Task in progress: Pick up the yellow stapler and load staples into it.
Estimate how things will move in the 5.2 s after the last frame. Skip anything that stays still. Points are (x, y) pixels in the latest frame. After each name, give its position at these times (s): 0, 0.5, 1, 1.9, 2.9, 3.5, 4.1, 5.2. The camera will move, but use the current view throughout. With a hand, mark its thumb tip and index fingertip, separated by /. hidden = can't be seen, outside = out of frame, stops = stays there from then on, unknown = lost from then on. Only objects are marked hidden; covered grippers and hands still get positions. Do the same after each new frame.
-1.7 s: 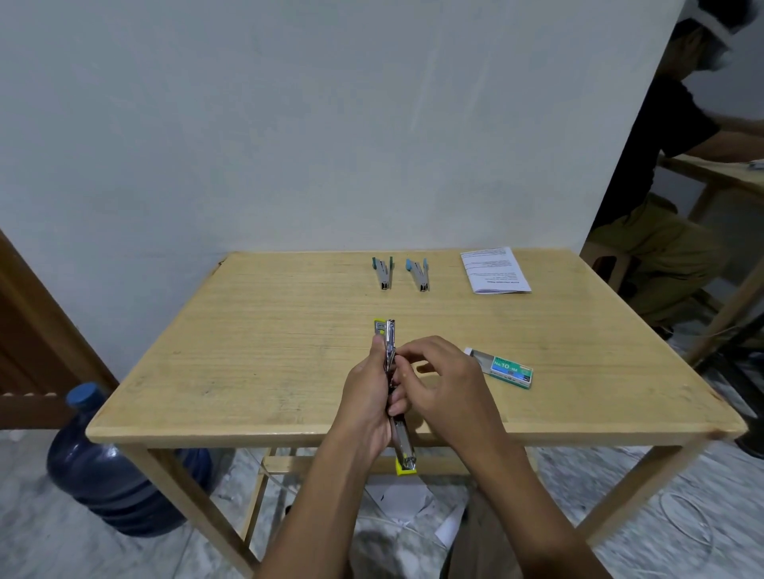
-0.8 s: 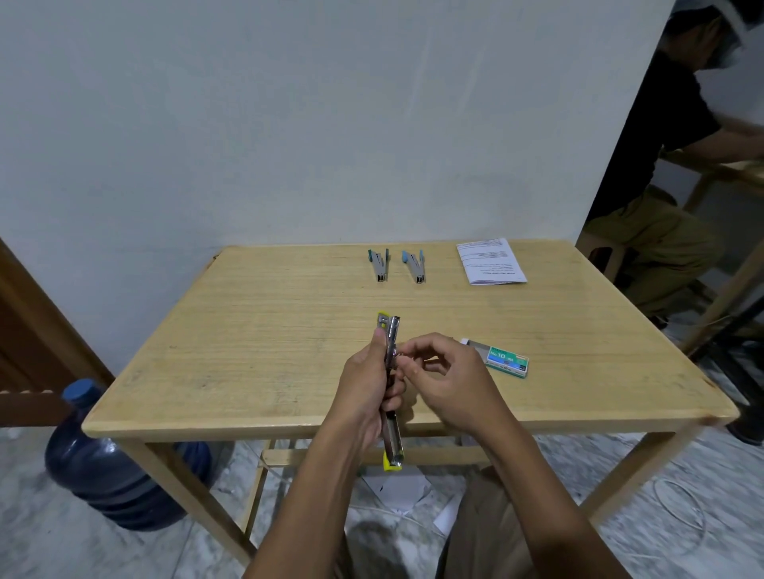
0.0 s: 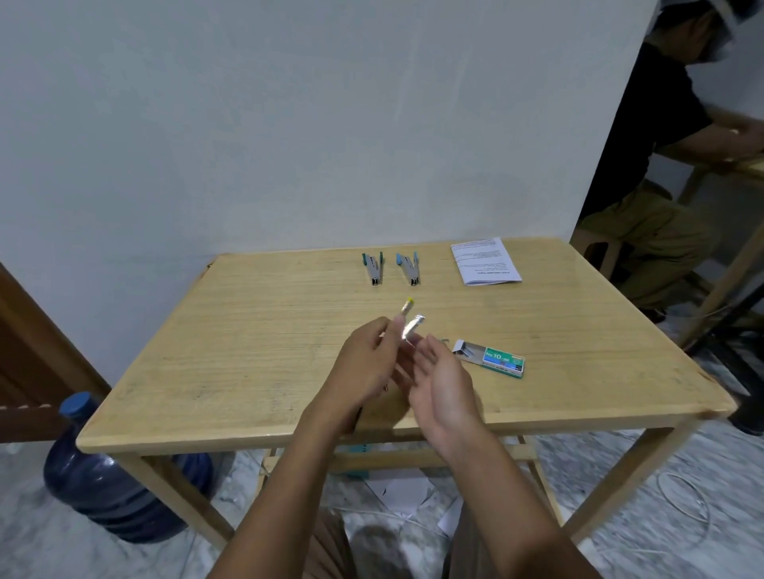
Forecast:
yellow stapler: (388, 344) (381, 351) (375, 369) (380, 369) stops
strip of staples: hidden (421, 362) (421, 318) (489, 340) hidden (392, 330) hidden hidden
left hand: (401, 314)/(404, 347) (397, 294)/(401, 329) (382, 315)/(397, 333) (387, 318)/(401, 336) (385, 318)/(400, 336) (388, 317)/(395, 354) (388, 319)/(403, 334) (389, 329)/(397, 344)
right hand: (423, 338)/(400, 335) (420, 342)/(411, 323) (432, 320)/(409, 314) (485, 339)/(481, 343) (475, 339)/(477, 352) (394, 328)/(383, 326) (389, 327)/(378, 329) (383, 327)/(380, 322)

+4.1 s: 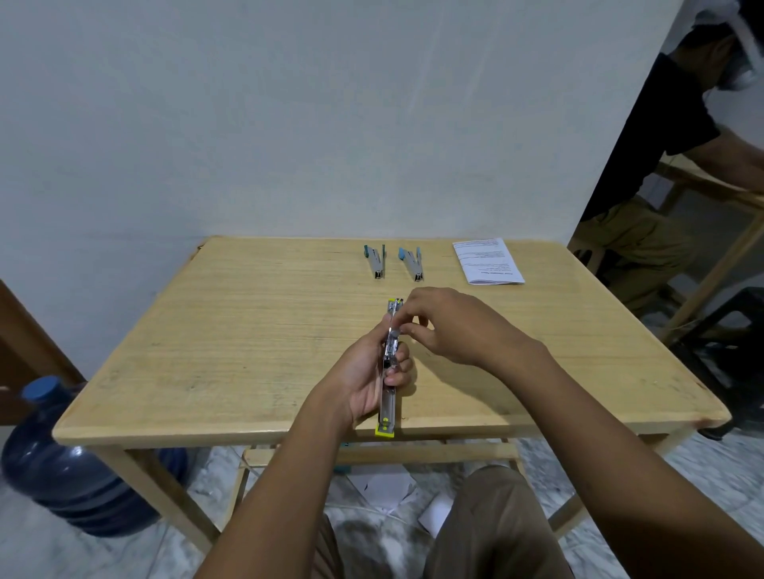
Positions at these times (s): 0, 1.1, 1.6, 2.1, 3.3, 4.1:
left hand: (397, 315)/(412, 331) (397, 325)/(407, 341) (397, 322)/(413, 338) (395, 322)/(404, 347) (391, 323)/(402, 349) (389, 325)/(407, 339)
right hand: (401, 323)/(388, 325) (393, 322)/(389, 317) (404, 343)/(395, 344) (404, 327)/(399, 319) (400, 338)/(401, 335) (390, 324)/(392, 325)

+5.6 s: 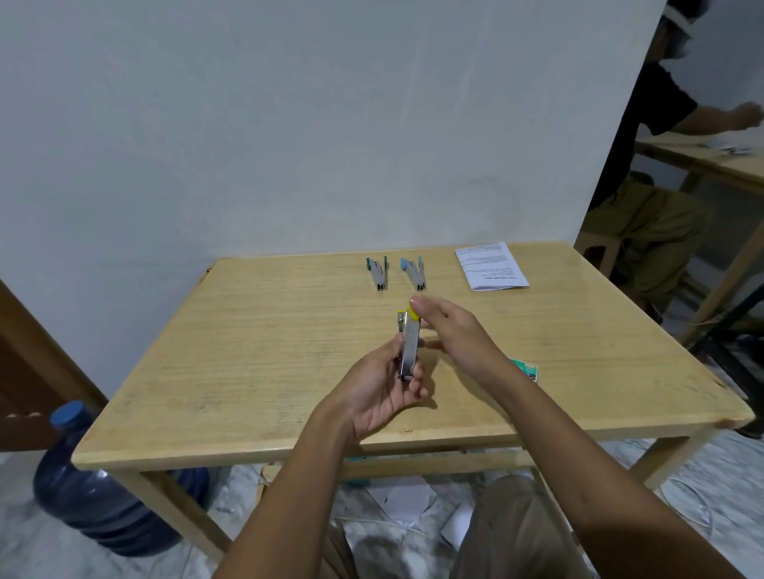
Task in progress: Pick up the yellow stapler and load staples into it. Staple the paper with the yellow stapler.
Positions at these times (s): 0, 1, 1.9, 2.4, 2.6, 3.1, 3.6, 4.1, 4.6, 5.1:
yellow stapler: (409, 344) (451, 325) (586, 290) (599, 276) (606, 268) (569, 261) (484, 290) (475, 298) (465, 319) (467, 327)
folded printed paper: (491, 266) (491, 266) (497, 269) (502, 260) (520, 250) (501, 231) (417, 238) (383, 272) (376, 294) (374, 286)
left hand: (404, 334)/(425, 348) (411, 330)/(438, 350) (487, 275)/(464, 267) (491, 263)/(486, 265) (508, 257)/(507, 258) (462, 246)/(435, 232) (409, 236)/(416, 231) (382, 241)/(391, 239) (356, 245)/(370, 252) (401, 302)/(408, 303)
right hand: (409, 297)/(405, 306) (454, 278)/(439, 303) (578, 244)/(564, 271) (577, 243)/(568, 272) (575, 239)/(569, 251) (527, 236)/(536, 254) (442, 269)/(440, 279) (432, 279)/(432, 294) (420, 303)/(424, 318) (429, 298)/(424, 313)

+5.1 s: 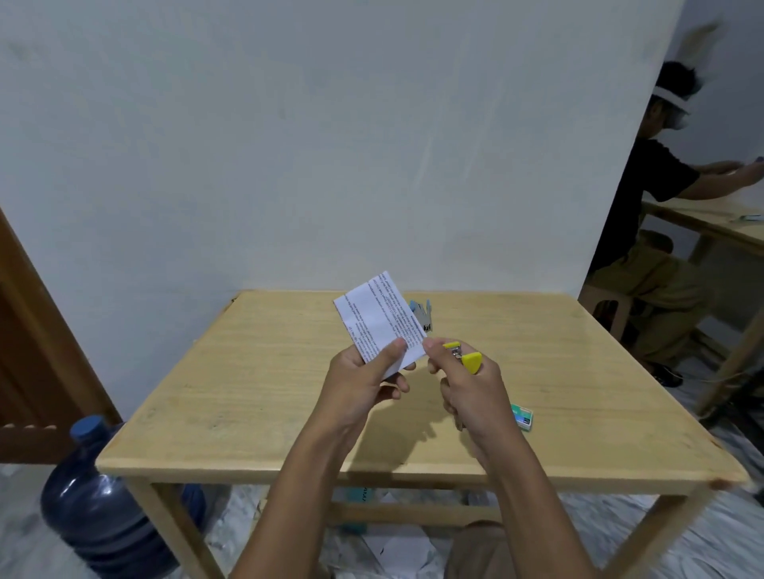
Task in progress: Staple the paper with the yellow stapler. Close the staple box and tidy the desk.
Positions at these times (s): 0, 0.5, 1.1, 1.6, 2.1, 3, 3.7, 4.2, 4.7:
yellow stapler: (462, 367) (433, 404) (435, 404) (433, 401) (448, 381) (486, 351) (493, 311) (381, 334) (354, 314)
folded printed paper: (381, 324) (375, 337) (379, 343) (376, 346) (387, 364) (438, 338) (468, 314) stops
left hand: (404, 339)/(410, 341) (398, 357)/(404, 358) (401, 361)/(408, 361) (393, 361)/(404, 365) (390, 374)/(386, 364) (399, 371)/(373, 351) (396, 379)/(360, 367) (359, 381)/(322, 361) (355, 382)/(325, 367)
right hand: (429, 338)/(424, 351) (420, 354)/(395, 358) (415, 354)/(401, 371) (425, 347)/(395, 374) (419, 366)/(414, 373) (463, 343)/(460, 352) (487, 319)/(490, 323) (373, 337)/(385, 339) (345, 310)/(356, 317)

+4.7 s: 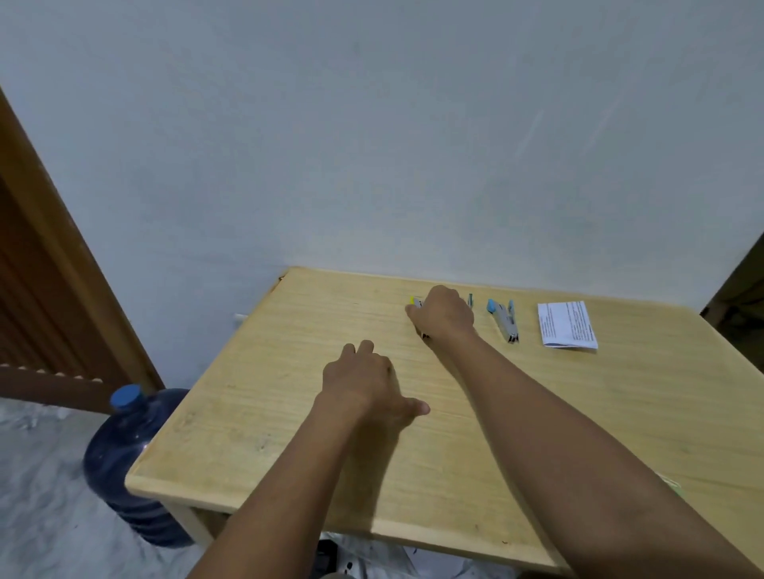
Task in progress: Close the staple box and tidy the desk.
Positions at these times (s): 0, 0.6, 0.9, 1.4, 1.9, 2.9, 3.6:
green staple box: (647, 484) (647, 484) (647, 484) (647, 484) (653, 487) (649, 490) (651, 507)
left hand: (429, 406)/(388, 376) (427, 406)/(387, 376) (426, 403)/(384, 367) (547, 414)/(532, 402) (610, 481)/(594, 446) (578, 434)/(558, 400) (577, 492)/(592, 483)
right hand: (411, 305)/(426, 316) (416, 317)/(422, 302) (446, 331)/(450, 317) (644, 480)/(661, 455) (647, 489)/(643, 459) (643, 487)/(641, 453) (649, 500)/(637, 466)

